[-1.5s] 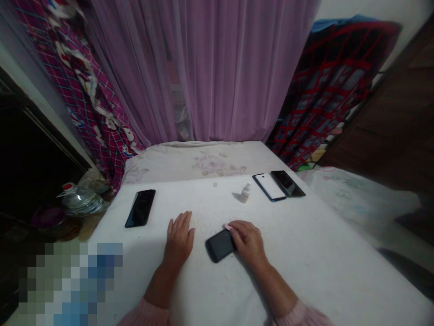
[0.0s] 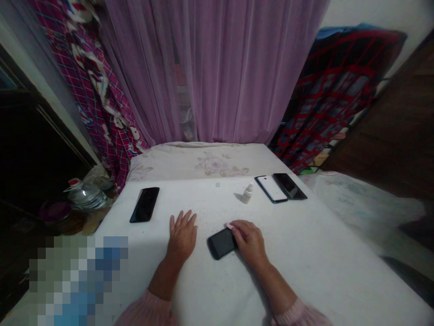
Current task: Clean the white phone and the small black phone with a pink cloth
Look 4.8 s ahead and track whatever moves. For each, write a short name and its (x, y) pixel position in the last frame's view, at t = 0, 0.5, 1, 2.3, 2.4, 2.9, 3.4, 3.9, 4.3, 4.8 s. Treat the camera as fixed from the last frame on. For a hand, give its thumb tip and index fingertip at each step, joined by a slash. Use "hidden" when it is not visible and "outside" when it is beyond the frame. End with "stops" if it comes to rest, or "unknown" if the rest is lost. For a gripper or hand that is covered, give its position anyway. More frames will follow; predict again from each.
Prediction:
small pink cloth: (229, 225) (229, 225) (229, 226) (228, 222) (229, 221) (233, 223) (236, 232) (233, 226) (242, 234) (232, 226)
left hand: (193, 226)/(196, 216) (193, 226)/(196, 216) (193, 226)/(197, 216) (221, 253)/(216, 232) (221, 253)/(216, 232) (227, 252)/(221, 231) stops
right hand: (233, 226)/(228, 225) (234, 226)/(228, 225) (234, 227)/(229, 225) (234, 223)/(230, 221) (234, 222)/(230, 221) (239, 222)/(235, 221) (240, 237)/(234, 232) (236, 227)/(232, 223) (243, 238)/(239, 233) (236, 227)/(230, 224)

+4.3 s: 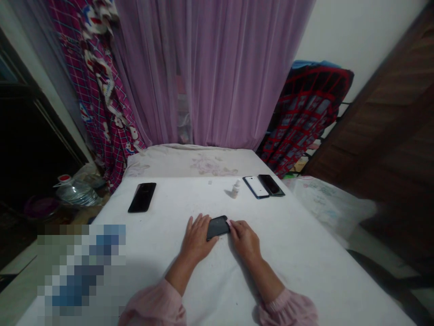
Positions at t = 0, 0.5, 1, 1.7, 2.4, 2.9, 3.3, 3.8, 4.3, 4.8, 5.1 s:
small pink cloth: (229, 222) (221, 215) (226, 216) (229, 222) (231, 218) (224, 220) (226, 218) (219, 216) (223, 221) (220, 214) (220, 233)
right hand: (230, 224)/(227, 221) (225, 216)/(219, 214) (227, 216)/(223, 216) (231, 223)/(227, 222) (233, 221)/(228, 217) (226, 225)/(223, 221) (230, 221)/(225, 218) (223, 220)/(218, 219) (226, 223)/(220, 222) (226, 217)/(221, 215) (226, 236)/(219, 236)

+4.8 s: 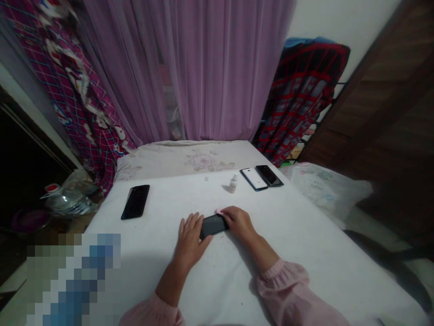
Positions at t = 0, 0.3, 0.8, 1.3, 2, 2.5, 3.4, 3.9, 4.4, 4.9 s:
small pink cloth: (219, 212) (220, 233) (213, 215) (213, 209) (215, 210) (215, 224) (213, 209) (210, 219) (211, 213) (209, 212)
left hand: (206, 233)/(204, 216) (204, 230)/(203, 216) (212, 236)/(207, 217) (211, 236)/(207, 217) (213, 238)/(208, 218) (213, 238)/(208, 218) (216, 244)/(203, 222) (207, 236)/(199, 221) (204, 237)/(198, 220) (204, 238)/(200, 220)
right hand: (225, 214)/(220, 213) (226, 235)/(219, 236) (217, 217)/(212, 216) (216, 211)/(211, 210) (218, 208)/(215, 207) (220, 227)/(213, 225) (218, 210)/(214, 211) (213, 220)/(210, 220) (214, 214)/(212, 215) (211, 212)/(210, 214)

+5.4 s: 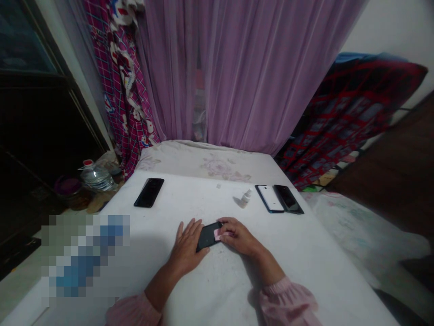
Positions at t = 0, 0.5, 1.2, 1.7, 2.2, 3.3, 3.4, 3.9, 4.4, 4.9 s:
small black phone: (210, 235) (210, 237) (210, 237) (207, 236) (203, 239) (208, 236) (209, 237) (202, 241) (209, 236) (206, 238)
small pink cloth: (218, 235) (216, 226) (214, 224) (209, 227) (197, 230) (209, 228) (215, 228) (198, 232) (220, 235) (205, 234)
left hand: (204, 248)/(206, 226) (205, 247)/(205, 227) (205, 249)/(204, 226) (199, 249)/(196, 231) (199, 248)/(197, 229) stops
right hand: (219, 237)/(219, 237) (218, 229)/(216, 229) (216, 226)/(214, 225) (211, 227)/(209, 228) (196, 231)/(196, 230) (211, 228)/(208, 228) (218, 228)/(215, 228) (199, 234)/(197, 233) (223, 237)/(220, 236) (207, 237)/(204, 235)

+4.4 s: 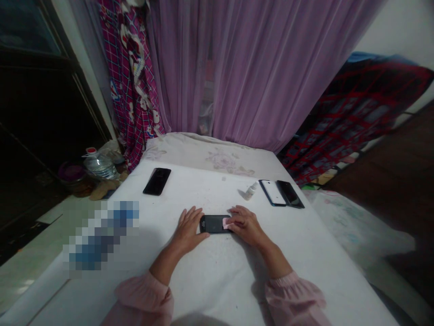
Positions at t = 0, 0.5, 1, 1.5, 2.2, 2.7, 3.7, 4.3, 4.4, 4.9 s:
small black phone: (216, 224) (213, 225) (214, 232) stops
small pink cloth: (227, 223) (213, 222) (221, 234) (214, 214) (217, 223) (215, 215) (219, 233) (219, 218) (220, 228) (218, 215)
right hand: (229, 225)/(226, 224) (215, 224)/(211, 222) (224, 236)/(219, 236) (216, 215)/(213, 215) (218, 225)/(216, 225) (217, 217)/(214, 217) (220, 236)/(219, 235) (220, 220)/(217, 220) (222, 230)/(220, 230) (220, 215)/(217, 215)

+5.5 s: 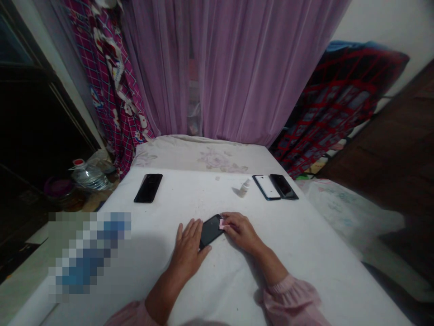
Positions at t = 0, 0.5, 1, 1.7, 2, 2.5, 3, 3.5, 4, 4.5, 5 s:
small pink cloth: (222, 224) (217, 219) (216, 217) (215, 221) (214, 217) (211, 224) (203, 226) (205, 233) (207, 234) (204, 220) (217, 236)
left hand: (208, 246)/(204, 222) (204, 244)/(205, 222) (203, 244)/(206, 222) (203, 244)/(206, 222) (202, 242)/(199, 222) (202, 239)/(201, 222) (203, 239)/(202, 222) (205, 242)/(203, 224) (206, 243)/(203, 225) stops
right hand: (225, 225)/(223, 228) (219, 219)/(217, 221) (219, 217)/(216, 219) (217, 222)/(215, 223) (217, 217)/(215, 218) (213, 225)/(210, 224) (206, 226)/(202, 225) (207, 237)/(205, 237) (208, 237)/(206, 237) (206, 220)/(204, 221) (219, 238)/(217, 238)

